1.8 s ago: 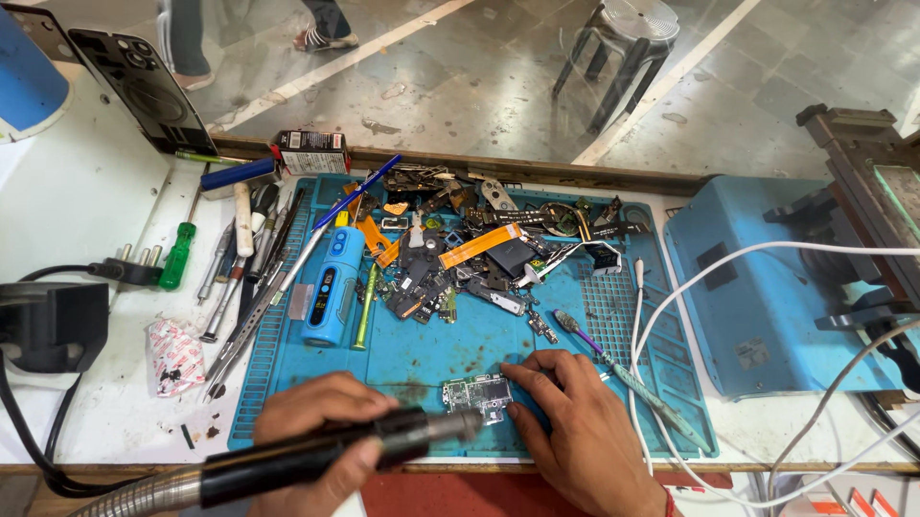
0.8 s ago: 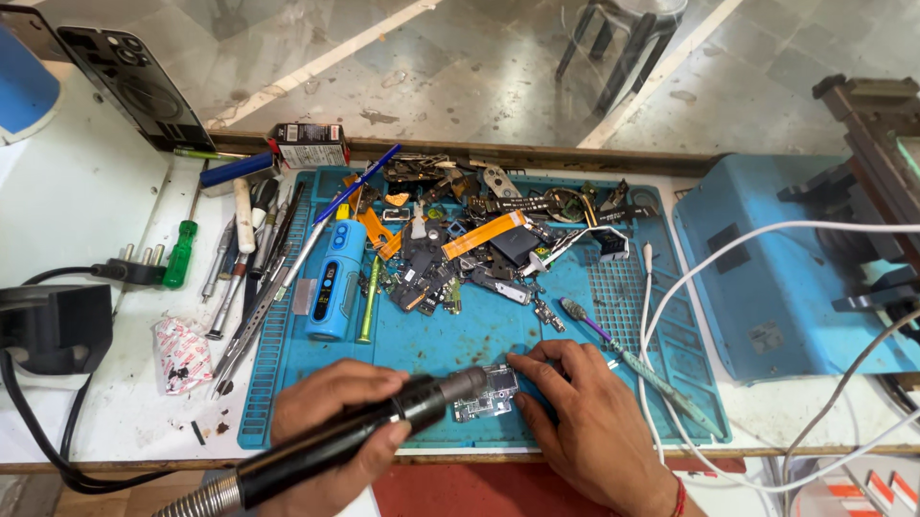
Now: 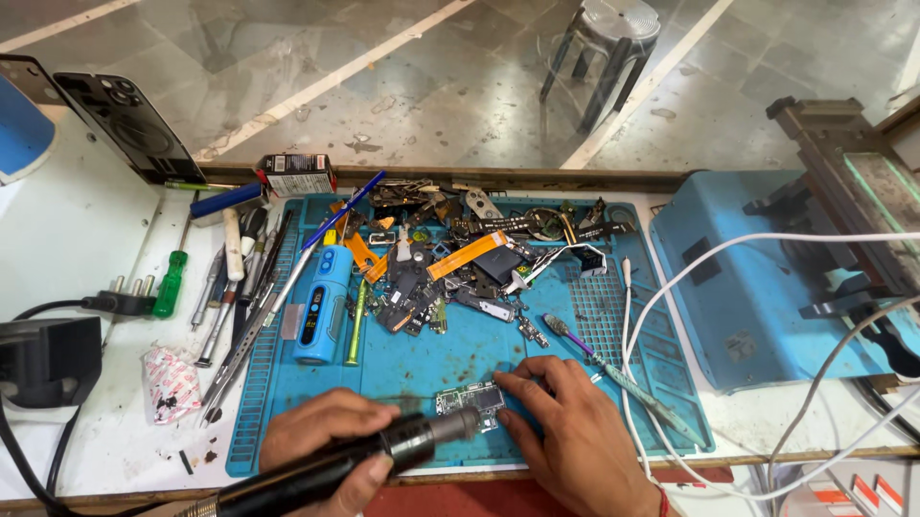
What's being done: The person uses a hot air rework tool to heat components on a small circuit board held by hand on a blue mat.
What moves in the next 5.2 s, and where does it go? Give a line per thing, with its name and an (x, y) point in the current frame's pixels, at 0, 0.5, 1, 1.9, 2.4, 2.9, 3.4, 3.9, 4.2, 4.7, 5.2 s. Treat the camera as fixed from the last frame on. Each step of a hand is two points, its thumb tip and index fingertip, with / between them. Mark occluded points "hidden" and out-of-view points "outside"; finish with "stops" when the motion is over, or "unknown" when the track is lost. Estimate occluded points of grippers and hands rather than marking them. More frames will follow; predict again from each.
black hot air rework handpiece: (349, 464) (358, 475) (336, 450) (334, 452) (339, 462) (347, 469) (342, 458) (343, 454) (351, 468) (357, 468) (347, 459)

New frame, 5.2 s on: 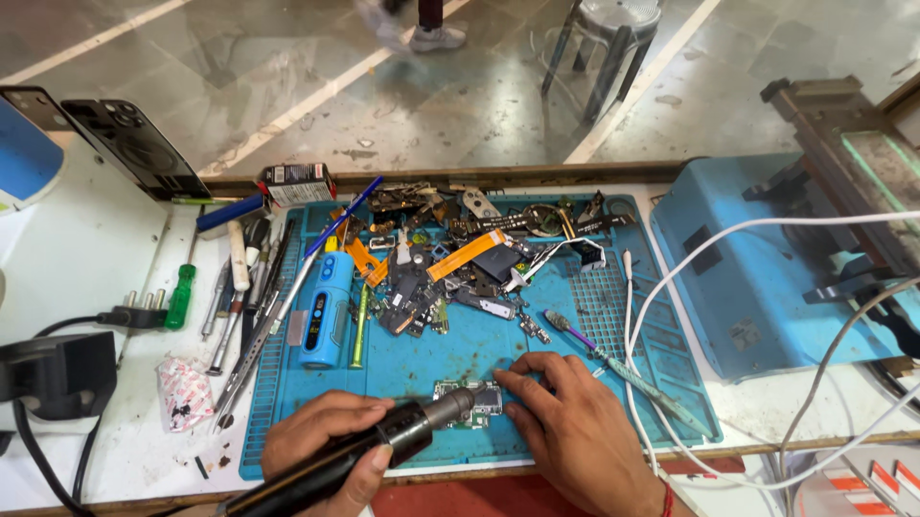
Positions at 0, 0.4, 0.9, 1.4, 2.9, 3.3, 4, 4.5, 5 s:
black hot air rework handpiece: (351, 458) (351, 451) (354, 462) (343, 449) (350, 474) (338, 460) (335, 461) (333, 457) (333, 467)
left hand: (385, 446)/(378, 414) (384, 442)/(378, 413) (391, 458)/(386, 423) (379, 440)/(374, 411) (377, 454)/(371, 424) (377, 452)/(370, 423) (368, 454)/(363, 427) (353, 447)/(350, 424) (364, 450)/(364, 428)
right hand: (506, 414)/(497, 375) (498, 427)/(489, 382) (500, 422)/(497, 379) (500, 420)/(497, 376) (502, 423)/(496, 378) (501, 422)/(496, 378) (503, 422)/(497, 379) (501, 421)/(498, 380) (489, 436)/(489, 379)

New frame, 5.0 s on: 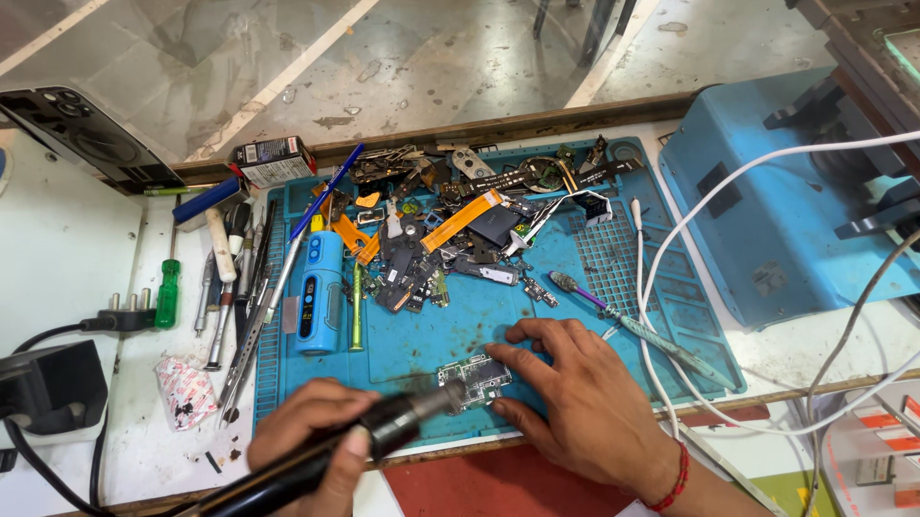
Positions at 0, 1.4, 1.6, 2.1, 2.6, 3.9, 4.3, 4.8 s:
left hand: (368, 435)/(367, 411) (362, 432)/(361, 405) (365, 429)/(360, 405) (359, 438)/(357, 408) (367, 445)/(365, 418) (331, 447)/(335, 423) (346, 442)/(350, 422) (343, 432)/(346, 414)

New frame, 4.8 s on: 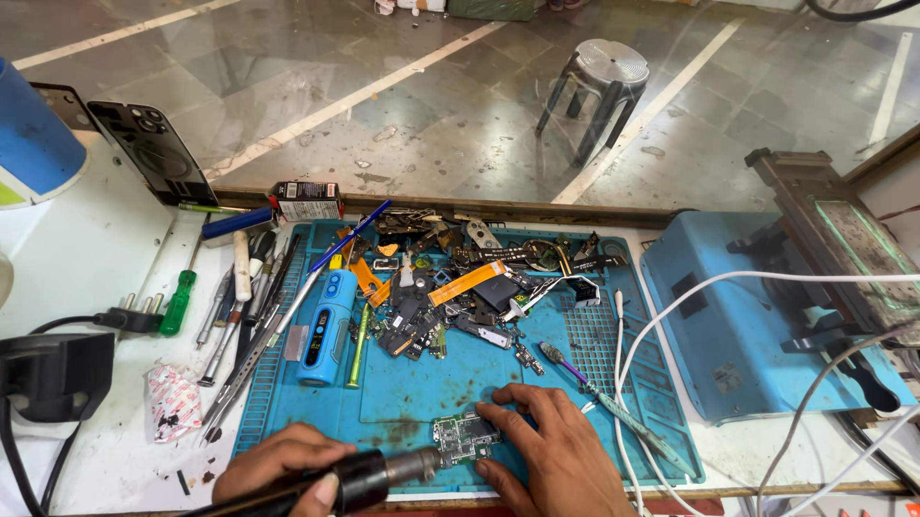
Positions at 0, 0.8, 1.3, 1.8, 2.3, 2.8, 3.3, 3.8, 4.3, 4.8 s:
black hot air rework handpiece: (313, 493) (302, 490) (301, 495) (308, 494) (308, 492) (311, 496) (339, 478) (334, 479) (344, 487) (345, 491)
left hand: (328, 470)/(333, 452) (331, 464)/(337, 445) (332, 467)/(339, 449) (337, 470)/(340, 447) (335, 469)/(340, 445) (333, 468)/(342, 447) (376, 461)/(374, 437) (363, 455)/(365, 434) (368, 467)/(368, 441) (373, 471)/(371, 443)
right hand: (484, 467)/(481, 403) (486, 464)/(485, 403) (487, 463)/(482, 400) (487, 462)/(484, 399) (486, 456)/(492, 391) (484, 456)/(493, 391) (492, 452)/(495, 394) (500, 449)/(496, 401) stops

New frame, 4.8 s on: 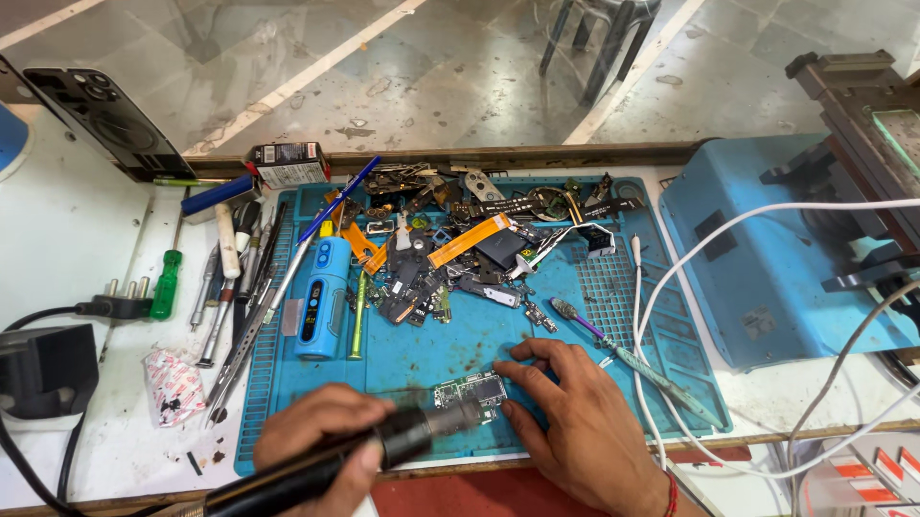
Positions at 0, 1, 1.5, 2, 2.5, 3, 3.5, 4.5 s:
black hot air rework handpiece: (348, 460) (332, 442) (329, 436) (337, 440) (341, 447) (343, 447) (352, 456) (347, 459)
left hand: (375, 438)/(371, 410) (376, 426)/(367, 400) (371, 417)/(363, 394) (379, 427)/(368, 401) (382, 436)/(374, 409) stops

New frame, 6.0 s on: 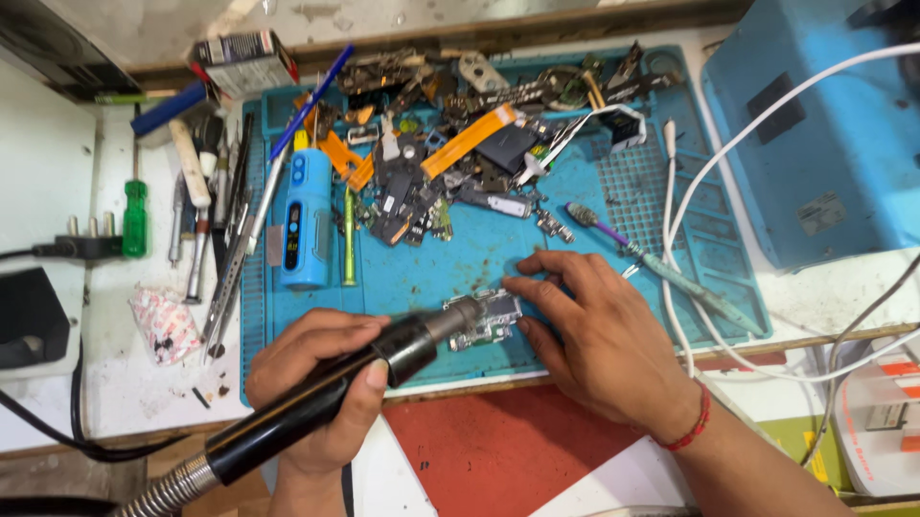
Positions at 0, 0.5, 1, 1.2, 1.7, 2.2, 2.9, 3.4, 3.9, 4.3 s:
black hot air rework handpiece: (341, 386) (327, 379) (336, 375) (357, 393) (348, 396) (350, 374) (319, 373) (340, 380) (326, 367) (350, 384)
left hand: (382, 366)/(371, 337) (367, 358)/(364, 329) (369, 357)/(367, 332) (389, 370)/(386, 340) (384, 375)/(382, 345) (378, 357)/(378, 329) (364, 350)/(365, 323) (384, 362)/(382, 333) (376, 346)/(375, 321) (389, 356)/(383, 327)

